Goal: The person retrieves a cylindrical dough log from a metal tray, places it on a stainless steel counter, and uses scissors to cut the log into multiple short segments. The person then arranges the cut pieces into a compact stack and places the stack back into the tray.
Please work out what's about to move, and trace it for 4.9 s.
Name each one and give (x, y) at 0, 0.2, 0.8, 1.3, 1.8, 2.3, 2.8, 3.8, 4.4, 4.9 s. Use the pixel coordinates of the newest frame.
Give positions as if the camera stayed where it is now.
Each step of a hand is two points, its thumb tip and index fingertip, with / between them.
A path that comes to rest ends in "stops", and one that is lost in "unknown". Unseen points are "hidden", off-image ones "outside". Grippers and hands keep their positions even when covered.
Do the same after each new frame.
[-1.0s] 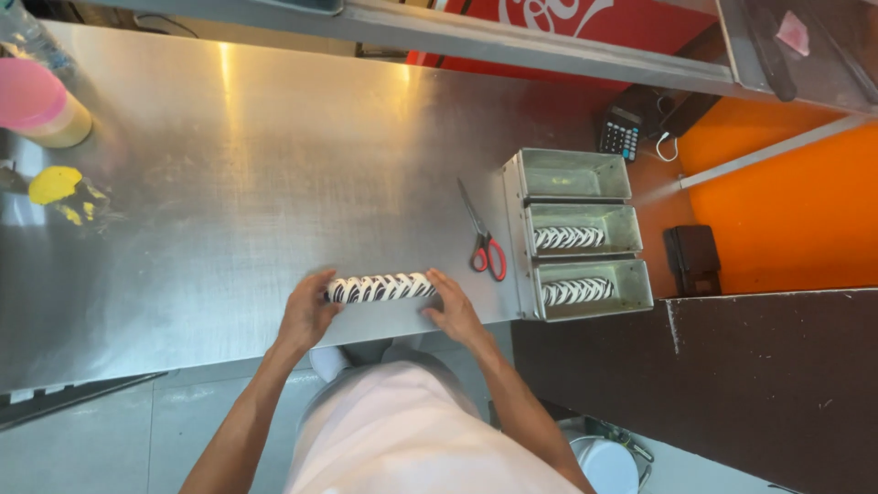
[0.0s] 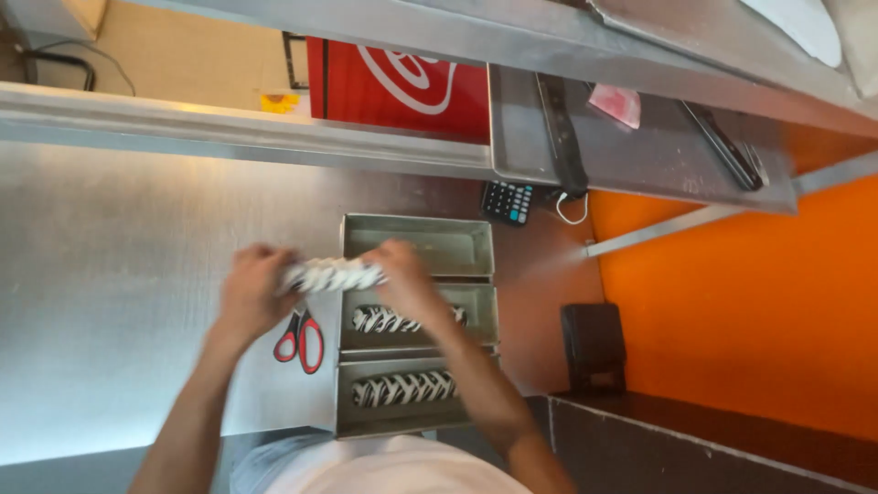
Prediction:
black-and-white striped dough log: (333, 276) (416, 249) (419, 257) (411, 258) (418, 259) (424, 259) (429, 256) (413, 261) (417, 264) (423, 315)
metal triple loaf pan: (417, 324) (417, 324) (417, 324) (417, 324) (417, 324) (417, 324) (417, 324) (417, 324) (419, 340) (435, 412)
left hand: (297, 299)/(294, 263) (382, 267)/(387, 239) (373, 254)/(381, 232) (359, 270)/(369, 236) (350, 278)/(352, 237) (377, 257)/(382, 249) (404, 262)/(413, 243) (237, 408)/(230, 386) (360, 335)/(333, 349) (236, 473)/(246, 446)
right hand: (375, 289)/(361, 265) (446, 263)/(436, 240) (465, 269)/(454, 248) (463, 264)/(460, 256) (470, 268)/(464, 247) (484, 267)/(486, 242) (463, 260)/(455, 248) (369, 260)/(358, 259) (500, 321)/(499, 333) (563, 459)/(571, 419)

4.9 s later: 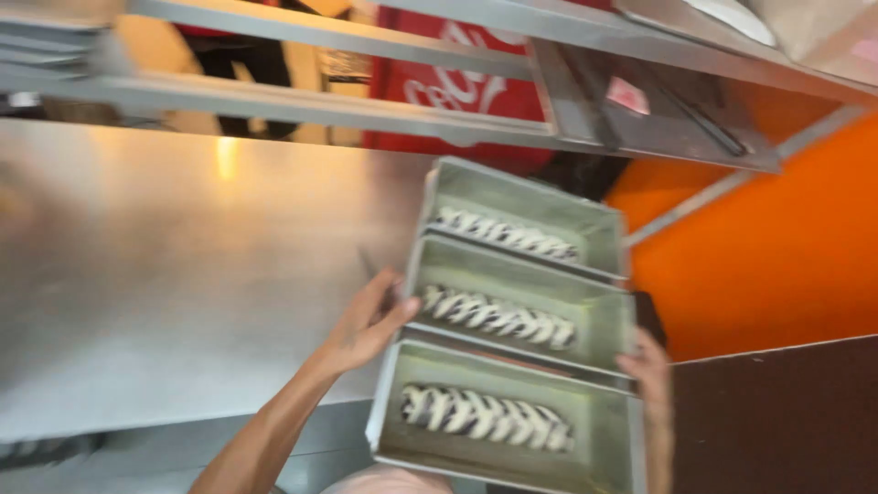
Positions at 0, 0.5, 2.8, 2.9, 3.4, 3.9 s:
metal triple loaf pan: (510, 327) (209, 413) hidden hidden hidden hidden
red-handled scissors: (370, 266) hidden (667, 295) (703, 191) hidden hidden

